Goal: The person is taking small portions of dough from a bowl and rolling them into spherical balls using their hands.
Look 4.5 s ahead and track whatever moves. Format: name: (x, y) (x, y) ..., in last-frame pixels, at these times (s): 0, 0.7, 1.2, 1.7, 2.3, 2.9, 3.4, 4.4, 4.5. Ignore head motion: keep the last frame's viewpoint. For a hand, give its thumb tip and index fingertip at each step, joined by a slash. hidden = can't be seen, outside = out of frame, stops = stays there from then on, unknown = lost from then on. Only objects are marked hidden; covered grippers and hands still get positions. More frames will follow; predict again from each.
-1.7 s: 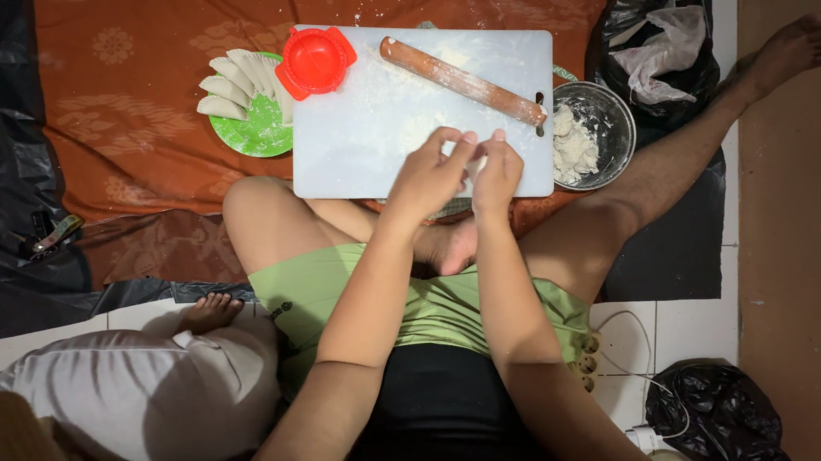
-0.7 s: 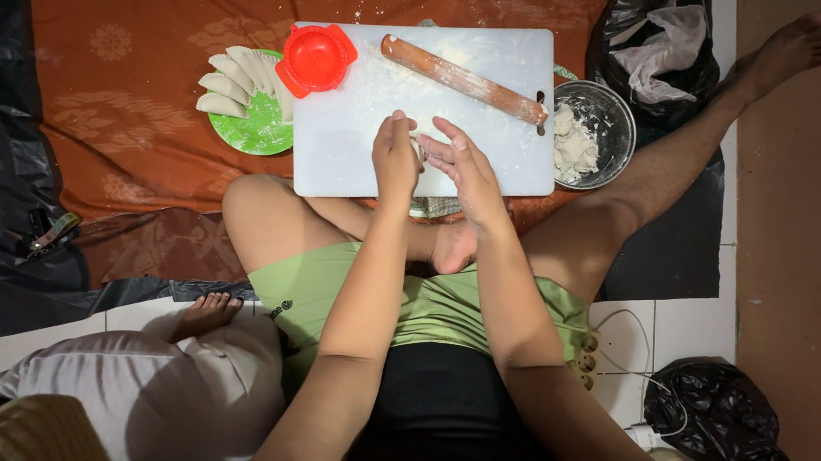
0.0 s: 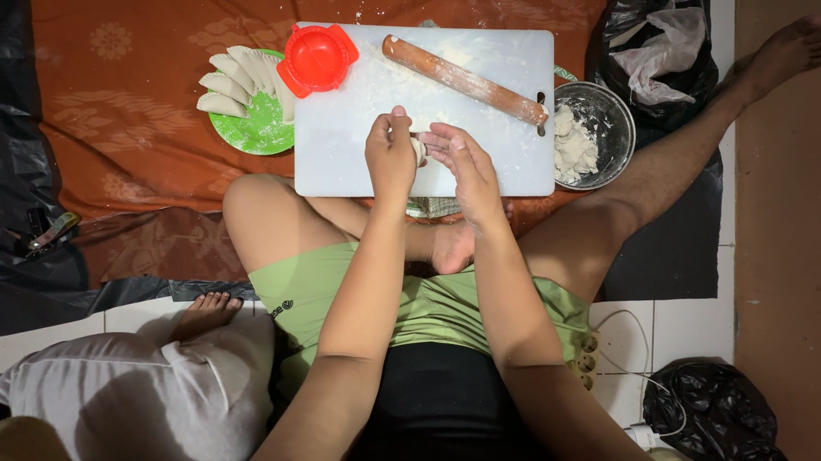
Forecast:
small white dough piece: (417, 151) (433, 155) hidden hidden (464, 163) (415, 132) (436, 155) (413, 134) (415, 135)
left hand: (395, 110)/(410, 125) (417, 109)/(427, 125) (449, 120)/(451, 122) (406, 114)/(418, 132) (462, 120)/(466, 125) (429, 116)/(423, 110) (415, 112)/(434, 140) (427, 114)/(430, 110) (419, 119)/(426, 125)
right hand: (457, 139)/(433, 124) (447, 141)/(429, 129) (494, 132)/(482, 173) (455, 143)/(436, 125) (481, 137)/(465, 157) (467, 142)/(458, 108) (454, 156)/(439, 133) (465, 144)/(459, 106) (475, 145)/(460, 111)

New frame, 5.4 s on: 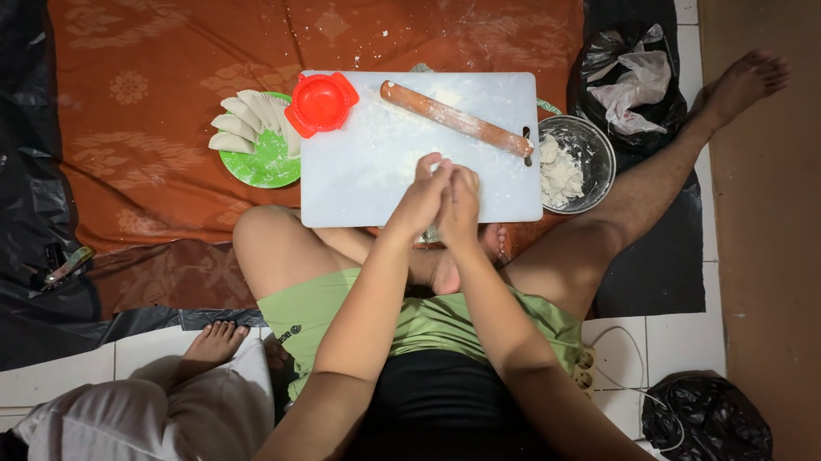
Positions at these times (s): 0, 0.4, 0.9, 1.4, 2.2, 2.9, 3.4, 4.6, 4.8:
small white dough piece: (436, 168) (454, 186) (484, 202) (474, 209) (477, 207) (414, 178) (442, 186) (412, 200) (426, 193)
left hand: (447, 160)/(439, 160) (454, 172)/(457, 170) (447, 172)/(444, 169) (445, 173)/(443, 167) (439, 173)/(440, 167) (423, 167)/(427, 165) (430, 153)/(443, 161) (408, 163)/(421, 184) (411, 161)/(429, 171)
right hand: (447, 182)/(436, 178) (459, 184)/(447, 176) (474, 175)/(467, 208) (458, 188)/(460, 220) (460, 189)/(465, 219) (454, 185)/(442, 161) (455, 194)/(437, 173) (462, 200)/(445, 183) (443, 200)/(425, 183)

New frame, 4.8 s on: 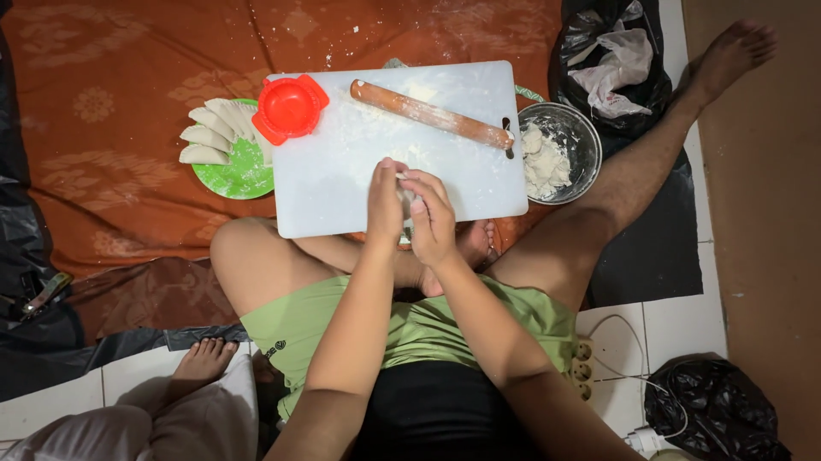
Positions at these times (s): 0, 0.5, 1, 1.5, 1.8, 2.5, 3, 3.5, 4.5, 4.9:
small white dough piece: (404, 192) (456, 207) (386, 182) (423, 198) (476, 193) (391, 179) (425, 193) (460, 207) (407, 193) (408, 185)
left hand: (386, 160)/(407, 169) (428, 166)/(424, 160) (376, 154)/(386, 164) (409, 161)/(413, 156) (414, 161)/(422, 165) (380, 153)/(391, 158) (433, 165)/(430, 165) (435, 173)/(434, 169) (390, 155)/(414, 187) (430, 167)/(433, 170)
right hand: (419, 199)/(400, 183) (463, 170)/(457, 206) (433, 183)/(409, 173) (435, 187)/(416, 188) (462, 171)/(457, 204) (442, 190)/(420, 172) (452, 181)/(423, 190) (475, 169)/(462, 203) (439, 195)/(421, 176) (465, 173)/(459, 207)

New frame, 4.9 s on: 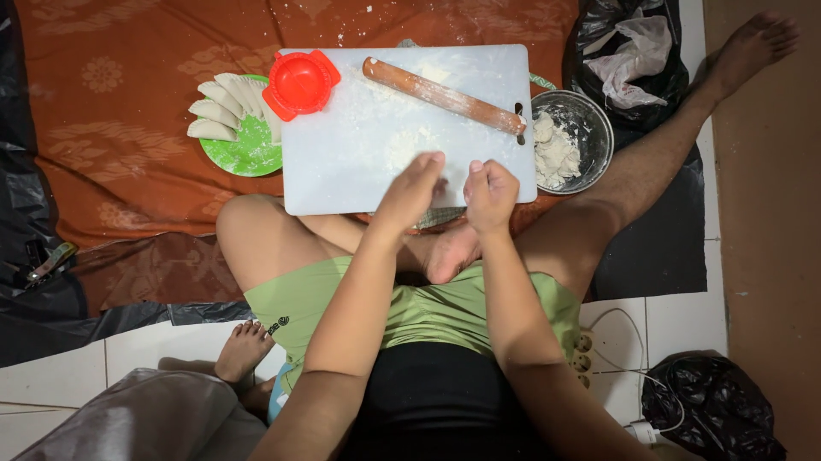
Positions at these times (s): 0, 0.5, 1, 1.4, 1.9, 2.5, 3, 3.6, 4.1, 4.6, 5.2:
small white dough piece: (419, 171) (421, 161) (412, 181) (471, 180) (438, 168) (420, 181) (488, 183) (402, 180) (493, 183) (409, 170) (436, 190)
left hand: (443, 153)/(445, 157) (435, 148)/(428, 137) (406, 139)/(417, 168) (437, 153)/(446, 155) (433, 145)/(431, 139) (395, 138)/(421, 152) (433, 150)/(439, 154) (386, 149)/(405, 163) (457, 158)/(453, 164) (412, 157)/(407, 144) (410, 149)/(428, 159)
right hand: (477, 162)/(469, 196) (441, 172)/(446, 136) (438, 174)/(432, 161) (459, 158)/(461, 183) (466, 156)/(459, 137) (428, 196)/(421, 161) (466, 165)/(475, 187) (464, 185)/(436, 170) (476, 160)/(474, 190) (421, 182)/(423, 151) (439, 206)/(428, 181)

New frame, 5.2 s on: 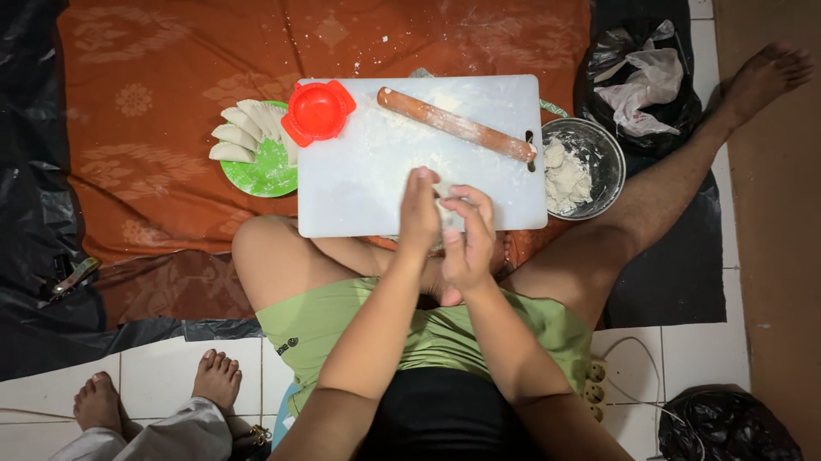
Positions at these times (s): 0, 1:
small white dough piece: (446, 209) (403, 178)
left hand: (421, 168)/(439, 177) (416, 160)/(419, 175)
right hand: (449, 225)/(438, 200) (492, 196)/(454, 165)

